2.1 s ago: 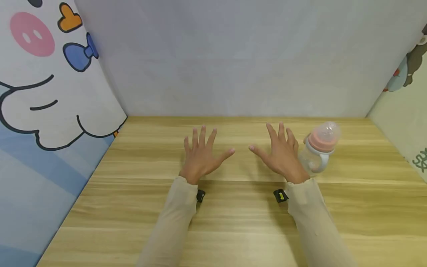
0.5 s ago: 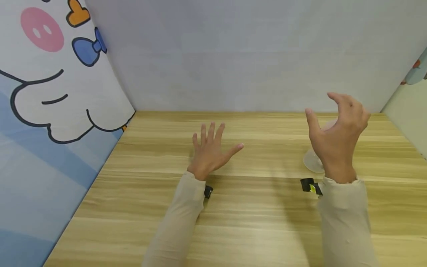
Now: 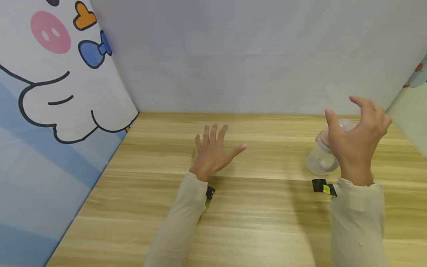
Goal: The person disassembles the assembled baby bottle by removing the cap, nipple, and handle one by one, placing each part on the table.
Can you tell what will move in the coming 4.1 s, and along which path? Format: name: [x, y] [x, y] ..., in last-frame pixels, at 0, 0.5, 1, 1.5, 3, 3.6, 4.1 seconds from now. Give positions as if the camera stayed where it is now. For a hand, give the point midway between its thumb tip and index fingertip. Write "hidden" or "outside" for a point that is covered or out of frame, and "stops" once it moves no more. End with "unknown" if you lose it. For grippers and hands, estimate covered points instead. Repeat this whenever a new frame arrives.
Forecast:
baby bottle with pink collar and handles: [325, 153] [325, 153] [325, 153] [325, 153] [324, 143] [319, 142] [312, 138]
clear dome bottle cap: [344, 127] [344, 127] [344, 127] [344, 127] [346, 117] [337, 116] [328, 112]
right hand: [327, 106] [333, 108] [330, 110] [327, 111] [322, 118] [317, 115] [308, 112]

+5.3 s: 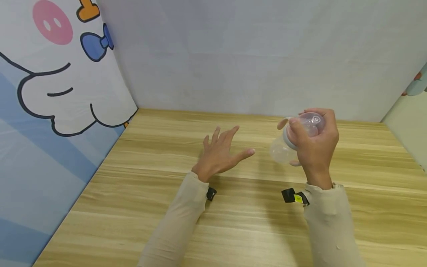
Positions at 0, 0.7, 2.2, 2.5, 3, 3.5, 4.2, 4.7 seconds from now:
baby bottle with pink collar and handles: [292, 140] [284, 140] [269, 142] [267, 143] [261, 145] [259, 145] [256, 149] [255, 154]
clear dome bottle cap: [310, 125] [303, 125] [290, 128] [288, 128] [281, 132] [280, 133] [282, 134] [282, 138]
left hand: [241, 138] [246, 138] [258, 141] [255, 144] [258, 145] [257, 144] [251, 139] [251, 148]
right hand: [290, 116] [284, 116] [272, 119] [270, 120] [264, 123] [262, 124] [262, 127] [263, 134]

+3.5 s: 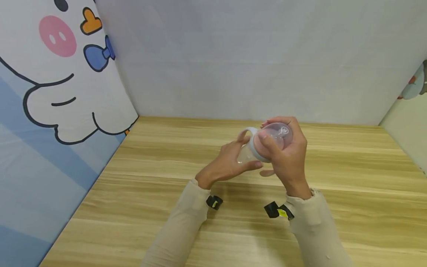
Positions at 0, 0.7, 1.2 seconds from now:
baby bottle with pink collar and handles: [257, 149] [254, 153] [253, 157]
right hand: [259, 128] [259, 130] [259, 137]

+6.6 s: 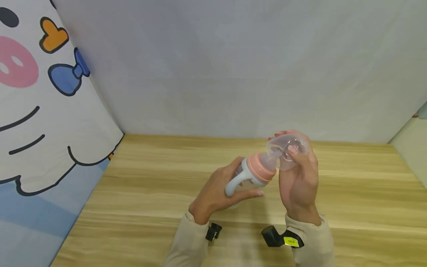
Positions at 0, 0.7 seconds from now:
clear dome bottle cap: [288, 151] [305, 145]
right hand: [279, 141] [298, 136]

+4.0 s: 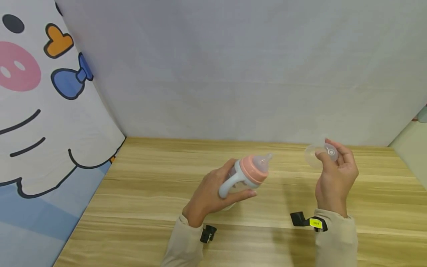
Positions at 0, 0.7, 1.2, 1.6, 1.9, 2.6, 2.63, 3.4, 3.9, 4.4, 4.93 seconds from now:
clear dome bottle cap: [321, 155] [322, 162] [321, 162] [324, 167] [323, 168] [323, 171] [323, 171] [322, 174] stops
right hand: [313, 146] [313, 152] [312, 151] [315, 155] [314, 154] [313, 157] [313, 158] [313, 162] [311, 163] stops

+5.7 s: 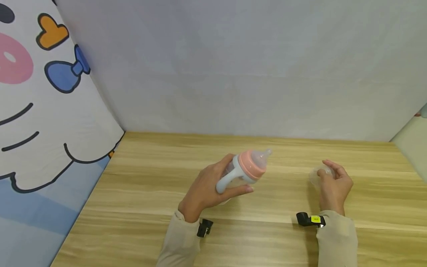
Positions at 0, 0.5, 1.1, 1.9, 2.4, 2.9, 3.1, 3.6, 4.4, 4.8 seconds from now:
baby bottle with pink collar and handles: [242, 171] [241, 171] [241, 171] [242, 173] [244, 173] [253, 182] [252, 188] [249, 188] [244, 185] [240, 180]
left hand: [242, 172] [241, 172] [242, 174] [242, 175] [244, 176] [254, 184] [254, 188] [252, 187] [247, 188] [244, 183]
right hand: [312, 163] [315, 153] [314, 143] [286, 141] [253, 149] [252, 161] [251, 166] [248, 164] [247, 167] [255, 167]

